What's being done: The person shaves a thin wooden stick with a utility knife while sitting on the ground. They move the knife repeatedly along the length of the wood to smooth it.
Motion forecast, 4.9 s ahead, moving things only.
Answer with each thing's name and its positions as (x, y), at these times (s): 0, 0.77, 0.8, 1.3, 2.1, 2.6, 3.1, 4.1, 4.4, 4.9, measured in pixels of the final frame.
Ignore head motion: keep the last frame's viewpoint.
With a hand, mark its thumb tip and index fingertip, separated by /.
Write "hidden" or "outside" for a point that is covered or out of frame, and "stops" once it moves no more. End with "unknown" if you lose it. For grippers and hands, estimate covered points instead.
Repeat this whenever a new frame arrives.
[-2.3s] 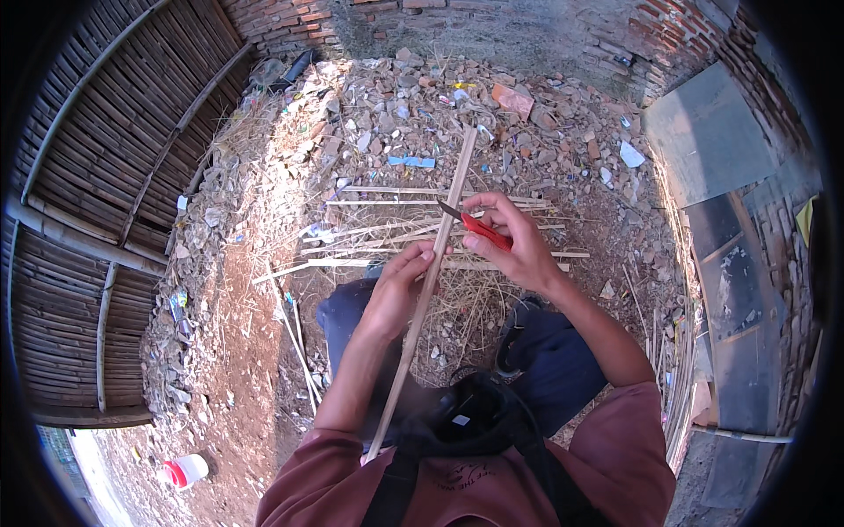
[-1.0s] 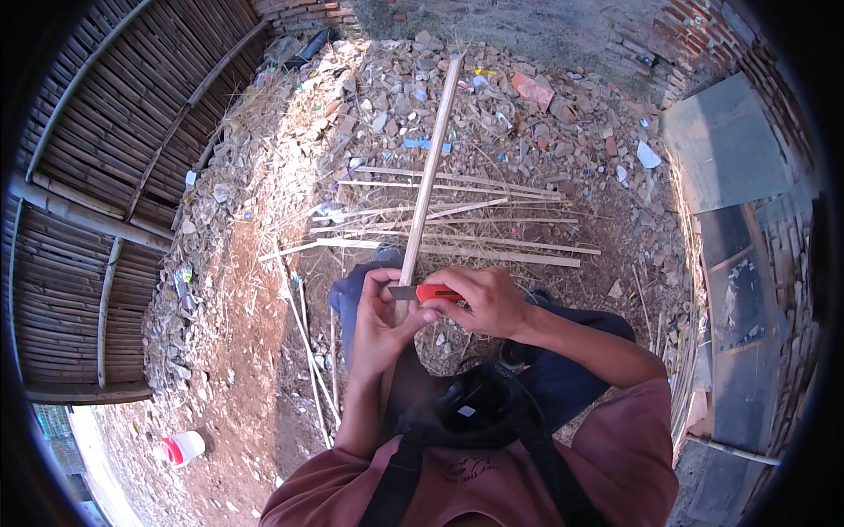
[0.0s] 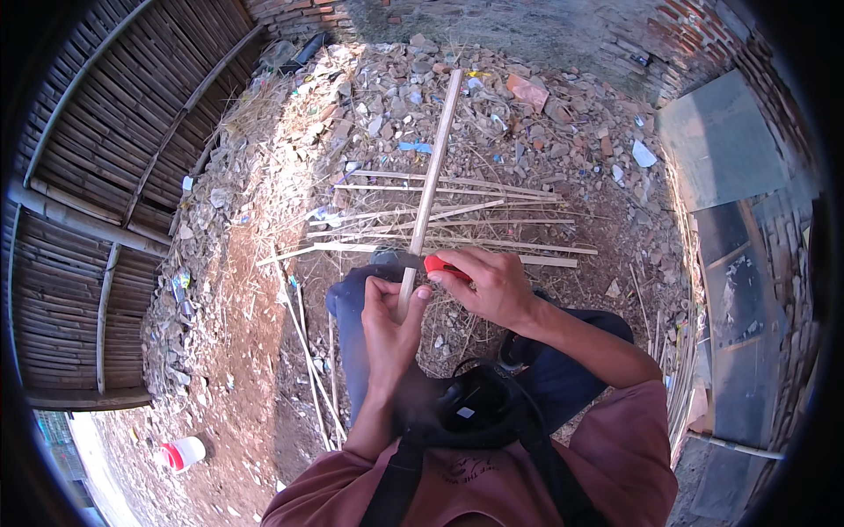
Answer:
thin wooden stick: (415, 250) (407, 248) (407, 248) (411, 246) (409, 246) (411, 246) (416, 258) (430, 309) (398, 285) (412, 261)
red utility knife: (442, 267) (424, 302) (424, 302) (428, 288) (425, 290) (429, 281) (459, 226) (572, 126) (562, 208) (493, 210)
left hand: (429, 292)/(401, 292) (426, 309)/(395, 291) (427, 308)/(395, 291) (428, 294)/(405, 289) (423, 297)/(409, 292) (427, 290)/(419, 288) (426, 296)/(416, 310) (411, 340)/(414, 361) (381, 325)/(398, 350) (413, 314)/(402, 315)
right hand: (435, 280)/(437, 257) (423, 316)/(421, 289) (423, 315)/(421, 289) (426, 299)/(424, 278) (429, 298)/(423, 279) (429, 291)/(428, 270) (450, 236)/(453, 216) (559, 133)/(560, 131) (557, 210)/(569, 209) (483, 217)/(488, 200)

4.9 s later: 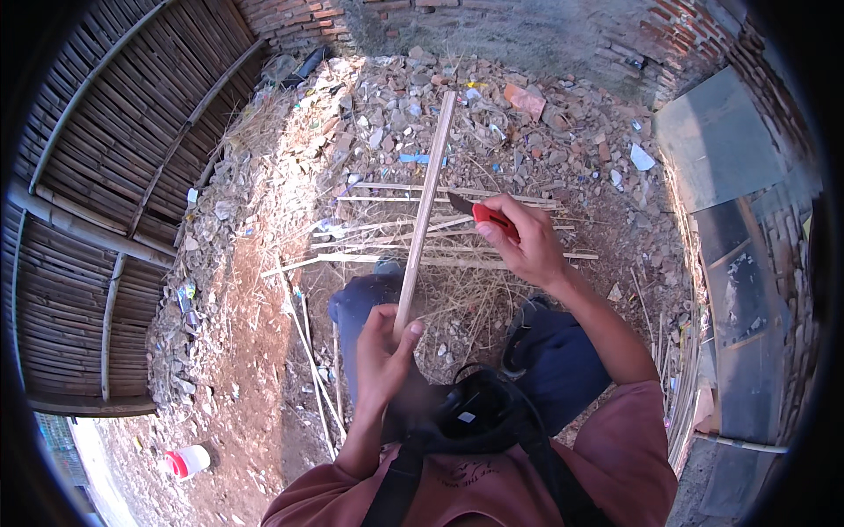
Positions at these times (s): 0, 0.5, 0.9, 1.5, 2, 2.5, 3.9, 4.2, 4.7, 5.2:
red utility knife: (489, 216) (426, 316) (424, 319) (423, 318) (428, 309) (425, 314) (425, 302) stops
left hand: (414, 319)/(404, 320) (435, 332)/(396, 310) (433, 334)/(392, 308) (431, 329)/(389, 307) (434, 322)/(393, 308) (435, 327)/(395, 307) (429, 311)/(393, 301) (426, 310)/(393, 306) (426, 314)/(390, 307) (427, 306)/(403, 310)
right hand: (479, 224)/(485, 207) (426, 329)/(425, 307) (426, 332)/(426, 312) (423, 334)/(424, 308) (424, 326)/(428, 301) (426, 327)/(424, 303) (428, 313)/(423, 292) (430, 310)/(425, 285) (428, 313)/(422, 293) (428, 309)/(425, 287)

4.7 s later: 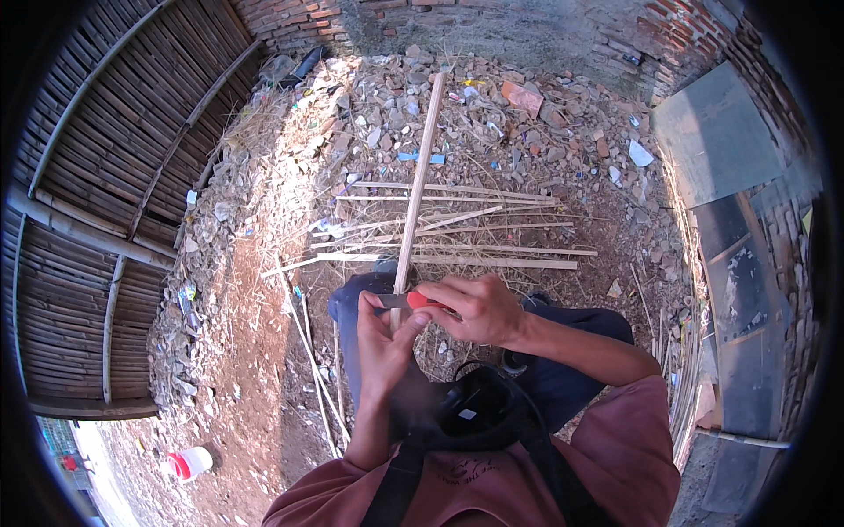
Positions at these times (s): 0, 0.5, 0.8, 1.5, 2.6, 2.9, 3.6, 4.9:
thin wooden stick: (406, 252) (406, 253) (411, 253) (423, 285) (415, 269) (420, 256) (413, 251) (436, 304)
red utility knife: (423, 302) (426, 296) (440, 268) (481, 206) (543, 160) (456, 279) (426, 312) (526, 162)
left hand: (424, 312)/(388, 305) (425, 303)/(401, 307) (426, 308)/(399, 315) (425, 329)/(403, 339) (428, 333)/(404, 319) (445, 335)/(403, 305) (436, 324)/(393, 307) (431, 343)/(429, 356)
right hand: (426, 310)/(420, 290) (426, 306)/(423, 284) (436, 275)/(436, 254) (470, 213)/(473, 195) (535, 168)/(536, 160) (447, 290)/(452, 269) (425, 329)/(427, 304) (513, 169)/(513, 163)

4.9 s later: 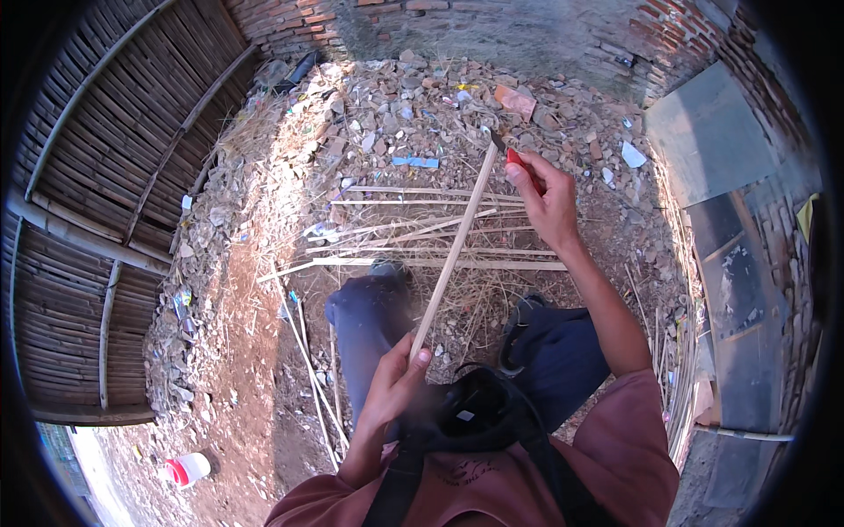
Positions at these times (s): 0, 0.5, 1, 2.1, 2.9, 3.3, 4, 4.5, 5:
thin wooden stick: (433, 306) (412, 267) (412, 255) (407, 249) (408, 249) (408, 249) (411, 247) (426, 266) (414, 251)
red utility knife: (520, 165) (469, 240) (429, 301) (423, 308) (425, 302) (427, 297) (430, 292) (488, 207) (441, 279)
left hand: (428, 344)/(427, 358) (420, 326)/(420, 325) (418, 326)/(419, 310) (418, 320)/(413, 306) (418, 315)/(412, 320) (419, 312)/(413, 309) (407, 309)/(407, 304) (415, 324)/(417, 314) (411, 310)/(416, 301)
right hand: (507, 171)/(507, 165) (459, 251)/(462, 233) (426, 313)/(431, 295) (427, 317)/(423, 295) (422, 315)/(426, 293) (423, 311)/(428, 288) (425, 306)/(431, 283) (472, 230)/(477, 210) (438, 285)/(442, 265)

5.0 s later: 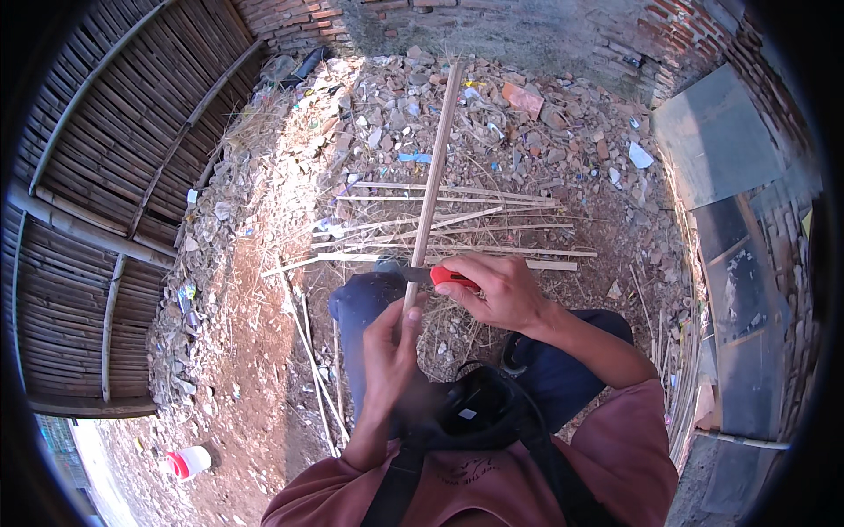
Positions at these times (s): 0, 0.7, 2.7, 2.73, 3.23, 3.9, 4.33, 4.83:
thin wooden stick: (421, 248) (419, 248) (458, 286) (459, 286) (434, 276) (419, 266) (418, 268) (426, 276)
red utility knife: (447, 277) (434, 291) (529, 194) (529, 194) (510, 199) (445, 291) (446, 284) (470, 246)
left hand: (416, 307)/(422, 298) (420, 305)/(416, 303) (439, 335)/(451, 334) (439, 334)/(451, 334) (427, 314)/(437, 312) (443, 305)/(434, 296) (440, 297)/(434, 296) (438, 297)/(433, 312)
right hand: (444, 283)/(449, 263) (430, 303)/(433, 280) (503, 193)/(488, 183) (503, 193)/(488, 184) (507, 207)/(491, 203) (441, 303)/(440, 282) (442, 296)/(442, 273) (456, 260)/(462, 238)

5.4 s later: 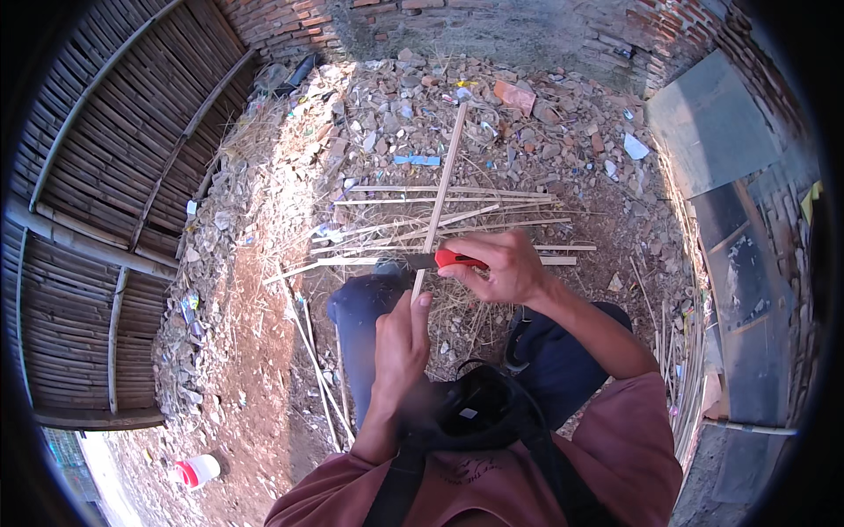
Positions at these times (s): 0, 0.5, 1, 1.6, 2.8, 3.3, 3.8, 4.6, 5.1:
thin wooden stick: (419, 277) (419, 283) (420, 320) (412, 309) (416, 283) (416, 281) (415, 281) (419, 337) (439, 314)
red utility knife: (452, 260) (455, 258) (501, 192) (515, 170) (437, 296) (438, 290) (437, 285) (532, 146) (515, 191)
left hand: (422, 292)/(424, 309) (422, 299)/(421, 317) (424, 329)/(424, 341) (420, 322)/(410, 333) (447, 311)/(430, 306) (445, 302)/(435, 299) (439, 299)/(425, 295) (440, 339)/(424, 345) (458, 315)/(445, 327)
right hand: (442, 274)/(445, 251) (448, 265)/(452, 242) (487, 200)/(491, 180) (505, 175)/(490, 170) (433, 310)/(433, 286) (433, 306)/(434, 283) (434, 296)/(437, 277) (521, 153)/(517, 155) (495, 187)/(474, 180)

